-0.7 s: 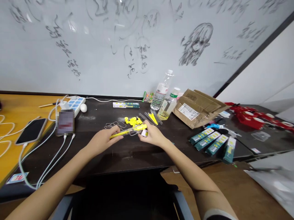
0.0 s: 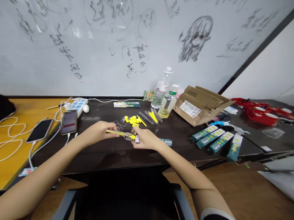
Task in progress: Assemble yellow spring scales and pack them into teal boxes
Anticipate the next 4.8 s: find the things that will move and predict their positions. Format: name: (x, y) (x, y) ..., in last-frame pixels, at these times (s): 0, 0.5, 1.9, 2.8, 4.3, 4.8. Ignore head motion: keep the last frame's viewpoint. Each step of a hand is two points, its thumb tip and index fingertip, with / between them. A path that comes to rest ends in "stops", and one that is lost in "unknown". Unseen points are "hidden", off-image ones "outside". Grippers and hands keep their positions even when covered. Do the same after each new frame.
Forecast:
assembled yellow spring scale: (121, 134) (125, 138) (130, 128) hidden hidden hidden
teal and white box: (155, 141) (154, 143) (137, 137) (138, 137) (134, 131) (133, 130)
left hand: (118, 135)/(115, 135) (124, 137)/(119, 141) (128, 126)/(128, 127) (128, 129)/(127, 127) (132, 123)/(139, 116) (134, 131)/(137, 115)
right hand: (134, 143)/(132, 135) (131, 143)/(129, 133) (120, 133)/(127, 117) (125, 133)/(133, 118) (125, 128)/(132, 122) (124, 132)/(131, 124)

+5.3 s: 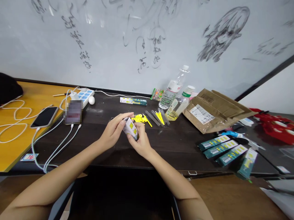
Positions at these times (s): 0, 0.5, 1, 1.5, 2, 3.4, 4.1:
teal and white box: (132, 130) (129, 129) (128, 130) (128, 130) (133, 118) (133, 102) (133, 102)
left hand: (124, 122)/(132, 114) (122, 117)/(127, 116) (124, 124)/(128, 118) (124, 134)/(128, 119) (115, 115)/(116, 109) (124, 117)/(124, 119) (126, 121)/(127, 123)
right hand: (128, 136)/(132, 126) (127, 136)/(131, 127) (126, 137)/(130, 127) (127, 137)/(130, 127) (139, 124)/(138, 117) (143, 123)/(141, 124) (152, 119)/(152, 119)

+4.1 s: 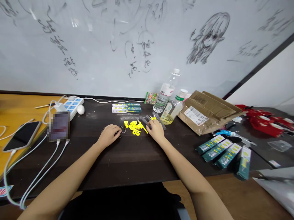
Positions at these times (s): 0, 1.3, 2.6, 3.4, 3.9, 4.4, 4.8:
yellow plastic rod: (143, 127) (136, 131) (113, 123) (119, 130) (118, 130) (124, 134) (127, 137)
left hand: (121, 131)/(122, 133) (129, 140)/(128, 141) (114, 124)/(116, 124) (122, 127)/(122, 129) (120, 129)/(121, 130) (125, 135)/(128, 133) (125, 139)/(126, 139)
right hand: (147, 126)/(148, 126) (140, 127)/(141, 132) (138, 133)/(136, 133) (143, 129)/(141, 130) (142, 130)/(139, 131) (138, 136)/(138, 135) (137, 132)/(136, 130)

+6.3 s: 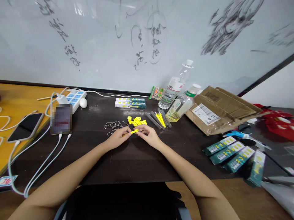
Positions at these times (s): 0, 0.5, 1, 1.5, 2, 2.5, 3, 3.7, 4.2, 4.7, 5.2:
yellow plastic rod: (132, 133) (130, 133) (131, 137) (132, 134) (132, 131) (129, 136) (127, 129) (115, 125) (121, 126) (125, 132) (119, 136)
yellow plastic cap: (136, 131) (137, 130) (136, 136) (134, 134) (137, 130) (132, 136) (129, 125) (115, 131) (115, 134) (116, 137) (117, 140)
metal hook: hidden hidden hidden hidden hidden hidden hidden (120, 131) (130, 134) stops
left hand: (131, 134)/(131, 136) (130, 134)/(130, 135) (132, 138)/(132, 137) (133, 136)/(133, 137) (130, 133)/(129, 135) (132, 138)/(135, 131) (129, 128)/(130, 128) (117, 117)/(118, 117) (124, 125)/(124, 127) (129, 133)/(127, 136) (128, 126)/(127, 130)
right hand: (137, 134)/(135, 130) (138, 131)/(138, 129) (135, 132)/(136, 134) (135, 135)/(135, 132) (141, 130)/(141, 128) (134, 133)/(138, 138) (139, 129)/(137, 133) (124, 132)/(124, 132) (133, 139)/(133, 139) (132, 136)/(131, 133) (131, 132)/(131, 132)

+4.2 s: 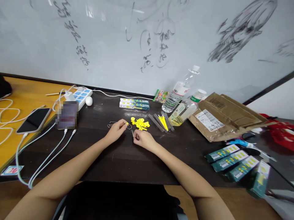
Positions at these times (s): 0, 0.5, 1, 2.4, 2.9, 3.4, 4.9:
yellow plastic rod: (125, 125) (128, 131) (123, 135) (122, 138) (122, 139) (122, 140) (126, 141)
yellow plastic cap: (119, 132) (119, 135) (120, 139) (115, 141) (115, 141) (115, 142) (118, 136)
metal hook: (133, 133) (133, 132) (131, 132) (109, 143) (109, 143) (109, 144) (114, 133)
left hand: (128, 124)/(128, 126) (132, 133)/(129, 135) (132, 125)/(131, 130) (131, 135)/(130, 139) (132, 136)/(130, 140) (132, 136)/(130, 141) (130, 135)/(129, 137)
right hand: (135, 139)/(135, 139) (134, 135)/(134, 133) (135, 131)/(135, 132) (134, 132)/(136, 132) (133, 134)/(136, 134) (134, 135)/(135, 137) (131, 142)/(134, 138)

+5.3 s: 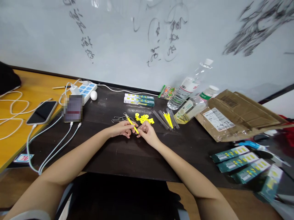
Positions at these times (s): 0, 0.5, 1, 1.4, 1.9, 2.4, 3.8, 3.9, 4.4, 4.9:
yellow plastic rod: (134, 126) (133, 131) (133, 132) (132, 125) (138, 125) (131, 134) (135, 131) (135, 131) (135, 131) (132, 132)
yellow plastic cap: (130, 122) (132, 124) (132, 124) (126, 118) (135, 125) (126, 137) hidden hidden hidden hidden
metal hook: (126, 116) (131, 118) (131, 119) (123, 115) (128, 126) (122, 140) hidden hidden (138, 133) (137, 134)
left hand: (135, 126)/(137, 128) (135, 133)/(135, 134) (136, 133)/(135, 135) (134, 123)/(135, 124) (137, 129)/(139, 125) (140, 130)/(136, 130) (137, 132)/(135, 136) stops
right hand: (137, 130)/(142, 129) (141, 125)/(145, 126) (141, 126)/(145, 128) (138, 130)/(142, 131) (145, 123)/(150, 125) (138, 129)/(143, 130) (139, 131)/(139, 134) stops

